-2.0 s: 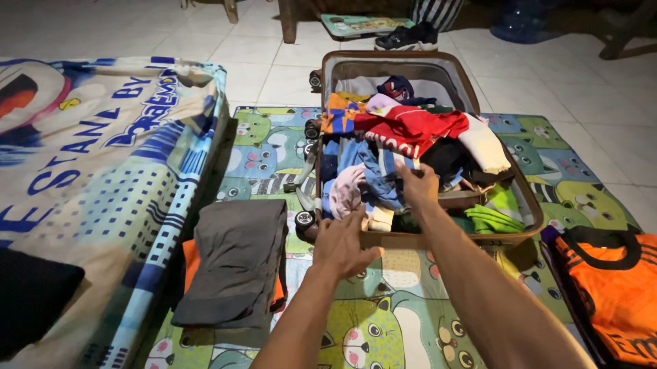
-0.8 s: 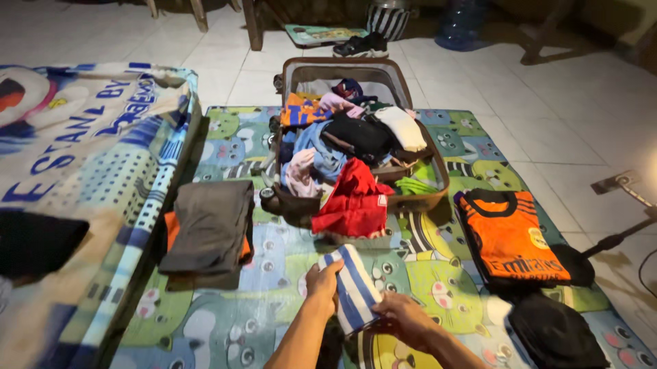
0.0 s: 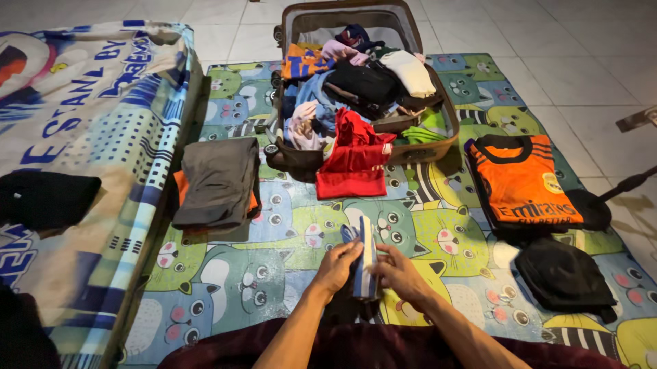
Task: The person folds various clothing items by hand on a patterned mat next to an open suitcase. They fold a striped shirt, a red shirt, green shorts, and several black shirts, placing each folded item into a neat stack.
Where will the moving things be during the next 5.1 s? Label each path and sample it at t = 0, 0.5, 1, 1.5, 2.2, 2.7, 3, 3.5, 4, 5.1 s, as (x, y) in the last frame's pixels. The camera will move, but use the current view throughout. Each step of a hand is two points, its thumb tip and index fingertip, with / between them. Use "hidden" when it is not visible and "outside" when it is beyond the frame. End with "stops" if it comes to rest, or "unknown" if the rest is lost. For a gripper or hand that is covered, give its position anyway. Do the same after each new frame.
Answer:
blue and white striped shirt: (361, 258) (363, 254) (358, 251) (374, 252) (384, 250) (381, 248) (380, 249) (378, 248) (379, 248) (356, 250)
left hand: (359, 248)/(361, 241) (332, 257)/(333, 240) (364, 285)/(358, 254) (359, 285)/(356, 254) (354, 287)/(351, 253) (355, 287)/(351, 253) (354, 287)/(350, 252) (353, 286)/(349, 251) (354, 294)/(350, 252) (334, 254)/(322, 239)
right hand: (371, 268)/(375, 248) (398, 252)/(409, 233) (378, 273)/(387, 253) (425, 244)/(433, 234) (450, 241)/(461, 230) (420, 237)/(436, 222) (432, 229)/(434, 222) (428, 235)/(432, 224) (440, 219)/(442, 214) (371, 268)/(389, 230)

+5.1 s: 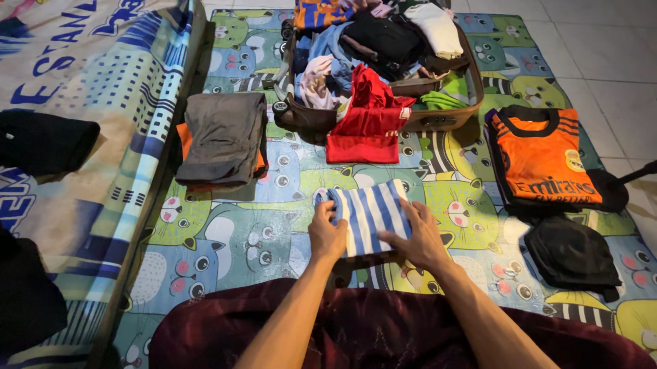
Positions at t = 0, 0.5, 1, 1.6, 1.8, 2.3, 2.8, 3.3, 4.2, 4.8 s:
blue and white striped shirt: (366, 218) (367, 214) (369, 215) (366, 216) (366, 216) (385, 221) (503, 194) (579, 132) (549, 159) (549, 159)
left hand: (342, 221)/(331, 204) (377, 256)/(374, 207) (359, 245)/(367, 234) (383, 249)/(357, 203) (383, 254)/(348, 203) (371, 184)/(403, 205) (471, 182)/(484, 177) (540, 158)/(538, 147) (461, 195)/(450, 187) (364, 176)/(350, 170)
right hand: (381, 237)/(402, 200) (404, 246)/(395, 207) (409, 241)/(402, 208) (377, 228)/(388, 197) (388, 223)/(403, 197) (411, 231)/(401, 218) (559, 198)/(550, 207) (619, 163)/(619, 152) (542, 195)/(557, 168) (405, 163)/(414, 156)

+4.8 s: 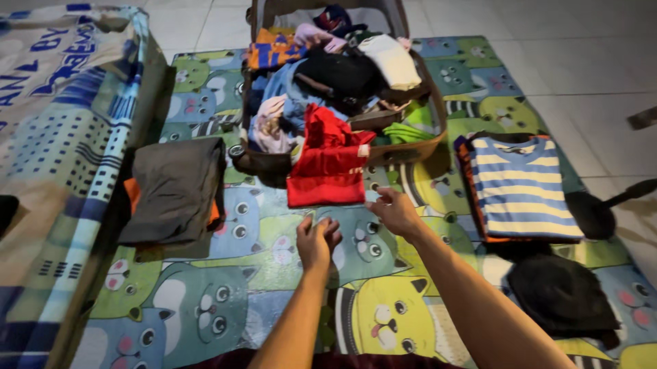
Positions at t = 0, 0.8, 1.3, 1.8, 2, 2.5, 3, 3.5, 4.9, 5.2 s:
red Indonesia jersey: (328, 160) (326, 180) (320, 213) (271, 268) (257, 273) (288, 276) (297, 284) (306, 278) (307, 283) (307, 287)
left hand: (325, 221)/(312, 214) (321, 219)/(313, 223) (309, 263)/(298, 255) (224, 291)/(216, 272) (211, 292)/(194, 273) (225, 290)/(207, 267) (269, 300)/(261, 264) (235, 285)/(224, 258) (249, 294)/(235, 263) (278, 298)/(270, 267)
right hand: (368, 204)/(379, 193) (349, 220)/(350, 229) (340, 279)/(348, 284) (343, 266)/(351, 258) (334, 263)/(351, 225) (373, 257)/(377, 261) (361, 266)/(364, 242) (396, 241)/(405, 226) (377, 269)/(384, 242) (387, 265)/(387, 253)

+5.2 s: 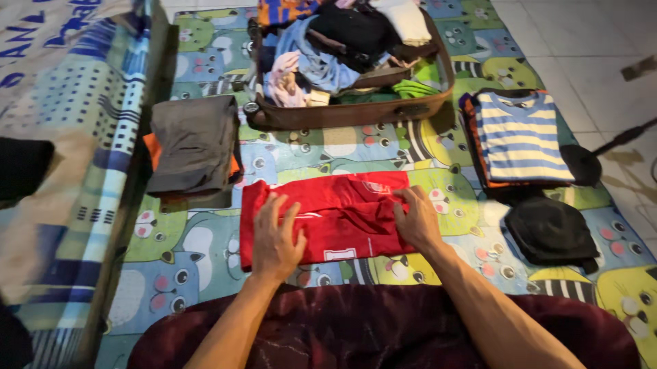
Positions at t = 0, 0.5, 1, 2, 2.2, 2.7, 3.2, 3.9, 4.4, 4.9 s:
left hand: (302, 230)/(296, 201) (377, 213)/(371, 198) (333, 225)/(336, 225) (335, 215)/(315, 190) (329, 215)/(316, 190) (350, 223)/(337, 191) (377, 206)/(365, 162) (366, 190)/(361, 176) (340, 184)/(330, 171) (259, 213)/(223, 209)
right hand: (397, 204)/(397, 195) (421, 233)/(413, 218) (404, 225)/(408, 217) (416, 233)/(417, 227) (399, 232)/(405, 230) (363, 190)/(374, 159) (411, 178)/(407, 185) (412, 195)/(406, 197) (407, 195)/(415, 181) (336, 227)/(345, 194)

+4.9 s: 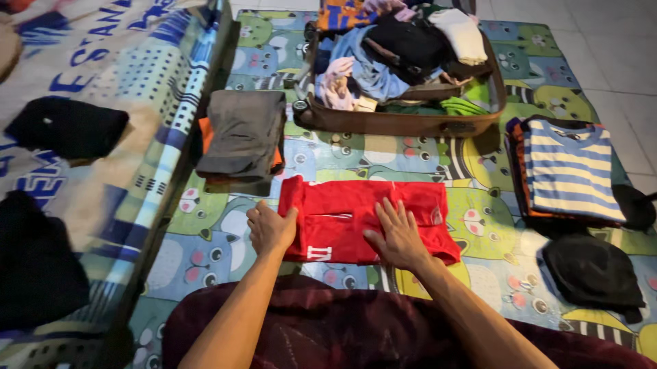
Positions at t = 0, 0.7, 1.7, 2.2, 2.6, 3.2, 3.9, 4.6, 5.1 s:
red Indonesia jersey: (361, 221) (359, 214) (363, 215) (377, 217) (394, 222) (394, 220) (391, 224) (393, 221) (399, 221)
left hand: (295, 209)/(262, 201) (278, 213)/(279, 222) (290, 211)/(288, 208) (328, 230)/(326, 216) (344, 246)/(343, 219) (351, 261)/(353, 229) (353, 252)/(351, 225) (357, 235)/(333, 207) (367, 216)/(364, 217)
right hand: (367, 234)/(379, 203) (300, 212)/(300, 218) (310, 193)/(313, 196) (403, 200)/(414, 193) (433, 207)/(440, 196) (433, 209)/(450, 188) (408, 220)/(428, 192) (399, 232)/(421, 200) (411, 223)/(426, 207)

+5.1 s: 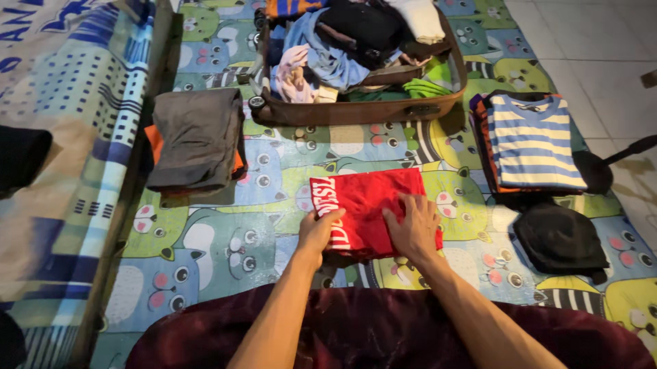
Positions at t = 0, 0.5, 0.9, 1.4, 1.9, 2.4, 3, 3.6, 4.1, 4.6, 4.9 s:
red Indonesia jersey: (374, 212) (417, 198) (478, 190) (602, 195) (614, 173) (544, 149) (560, 137) (534, 139) (547, 141) stops
left hand: (340, 212)/(337, 212) (416, 222)/(413, 204) (461, 207)/(440, 184) (508, 178)/(501, 169) (555, 159)/(549, 145) (506, 171)/(492, 157) (550, 171)/(550, 128) (535, 177)/(532, 128) (523, 177)/(533, 130) (455, 148)/(448, 106) (380, 129)/(365, 93)
right hand: (385, 213)/(400, 195) (425, 179)/(397, 189) (528, 161)/(474, 151) outside/(612, 143) outside/(617, 162) (571, 172)/(567, 158) (576, 150)/(591, 130) (524, 159)/(535, 164) (519, 160)/(536, 130) (505, 136)/(510, 119) (455, 111)/(454, 106)

